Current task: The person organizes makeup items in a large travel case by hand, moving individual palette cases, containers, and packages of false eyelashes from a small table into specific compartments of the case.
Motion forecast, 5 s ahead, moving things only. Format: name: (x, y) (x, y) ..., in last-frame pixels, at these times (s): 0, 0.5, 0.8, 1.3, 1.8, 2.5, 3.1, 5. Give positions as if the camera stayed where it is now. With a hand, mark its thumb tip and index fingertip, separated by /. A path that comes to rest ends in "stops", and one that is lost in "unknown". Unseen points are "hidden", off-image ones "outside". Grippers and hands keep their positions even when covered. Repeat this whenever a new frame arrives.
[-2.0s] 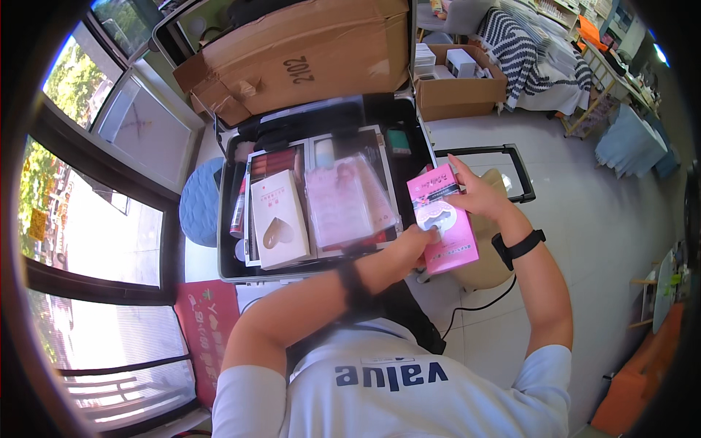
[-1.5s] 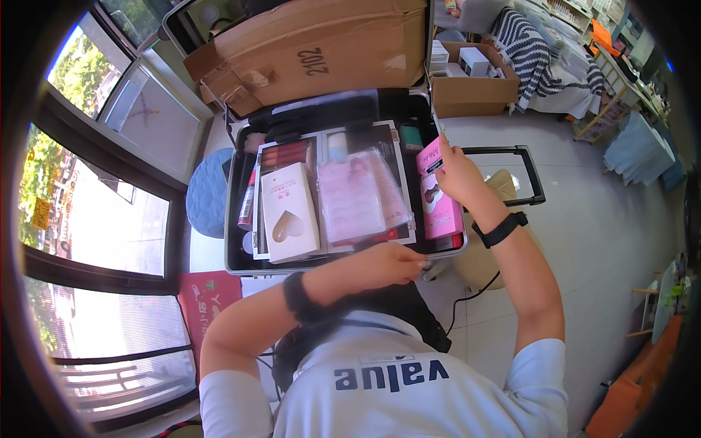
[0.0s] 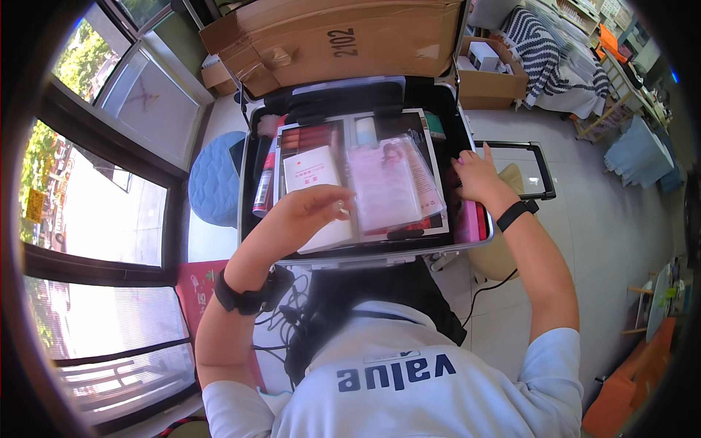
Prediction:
bright pink carton: (466, 206) (464, 202) (466, 203) (462, 181) (456, 172) (456, 178) (462, 202) (465, 181)
white box with heart window: (315, 186) (315, 186) (315, 186) (320, 199) (325, 202) (322, 203) (369, 194) (453, 178)
left hand: (340, 210)/(351, 199) (300, 190)/(307, 180) (291, 197)/(295, 183) (294, 199)/(285, 168) (306, 203)/(288, 166) (300, 202)/(282, 170) (338, 199)/(326, 155) (377, 215)/(352, 170)
right hand: (461, 189)/(455, 163) (463, 202)/(453, 183) (466, 203)/(460, 181) (461, 211)/(459, 177) (462, 210)/(461, 179) (464, 207)/(465, 183) (468, 194)/(470, 171) (426, 211)/(425, 185)

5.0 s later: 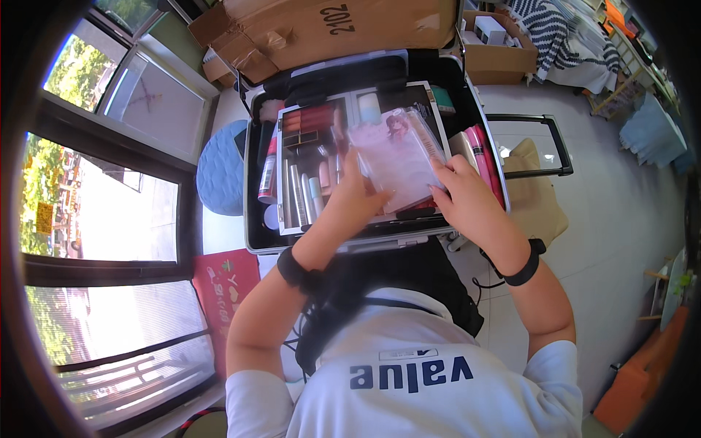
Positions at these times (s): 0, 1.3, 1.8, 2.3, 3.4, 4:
eyelash pack with cartoon girl: (392, 164) (391, 171) (400, 170) stops
left hand: (385, 195)/(357, 149) (369, 226)/(333, 163) (378, 235)/(343, 163) (376, 233)/(340, 158) (375, 232)/(357, 173) (376, 232)/(359, 172)
right hand: (436, 188)/(433, 161) (444, 221)/(443, 174) (447, 219)/(455, 163) (450, 219)/(462, 161) stops

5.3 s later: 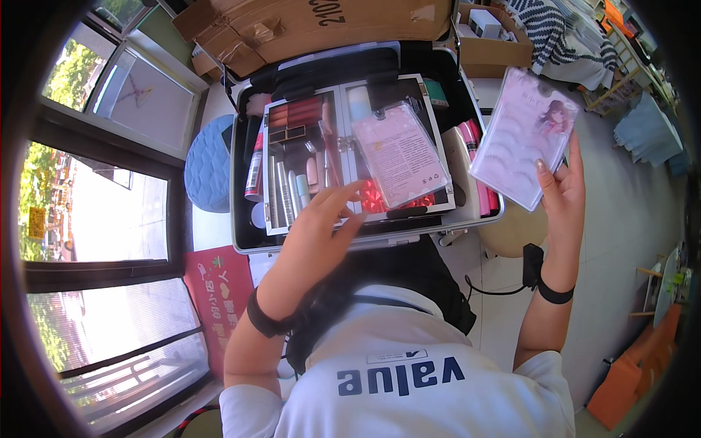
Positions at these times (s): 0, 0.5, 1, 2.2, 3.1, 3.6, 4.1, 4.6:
eyelash pack with cartoon girl: (524, 139) (507, 141) (475, 206) (457, 171) (456, 174) (456, 174) hidden hidden
pink patterned eyelash pack: (400, 154) (400, 154) (400, 154) (400, 154) (359, 161) (394, 177) (402, 180) (405, 179)
left hand: (356, 217)/(361, 184) (366, 224)/(373, 201) (364, 225)/(374, 204) (373, 218)/(378, 193) (342, 179)/(353, 162) (364, 207)/(374, 179) (370, 210)/(380, 181) (372, 213)/(382, 180)
right hand: (538, 164)/(563, 130) (505, 183)/(528, 149) (512, 202)/(515, 194) (475, 169)/(479, 142) (396, 239)/(374, 221) (451, 200)/(447, 164) (452, 211)/(451, 168) (455, 214)/(458, 172)

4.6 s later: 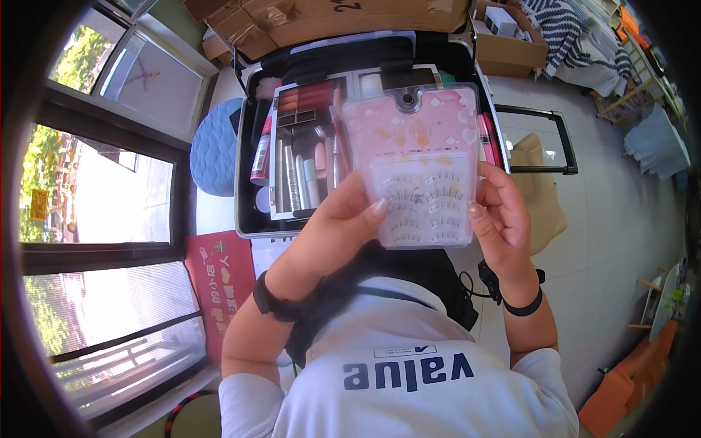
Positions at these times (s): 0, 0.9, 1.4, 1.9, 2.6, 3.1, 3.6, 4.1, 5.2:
pink patterned eyelash pack: (417, 168) (420, 173) (500, 156) (483, 163) (467, 147) stops
left hand: (382, 201)/(393, 167) (385, 215)/(396, 178) (386, 212)/(390, 176) (359, 223)/(362, 170) (361, 227)/(364, 173) (346, 215)/(348, 165) (333, 220)/(329, 164) (337, 213)/(331, 164) (327, 220)/(330, 166)
right hand: (466, 207)/(471, 164) (467, 211)/(469, 173) (521, 170)/(532, 143) (487, 169)/(502, 145) (461, 182)/(474, 144) (469, 183)/(479, 149) (479, 165)/(490, 129) (429, 188)/(427, 157) (425, 189)/(423, 158)

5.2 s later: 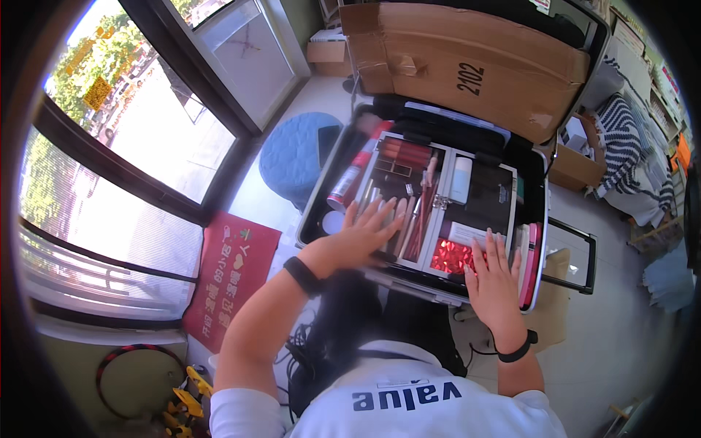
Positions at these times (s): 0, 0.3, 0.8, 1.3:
left hand: (378, 263)/(401, 219) (382, 262)/(405, 216) (378, 289)/(398, 238) (334, 191)/(352, 169)
right hand: (471, 269)/(478, 244) (474, 271)/(479, 243) (463, 291)/(474, 261) (548, 284)/(556, 264)

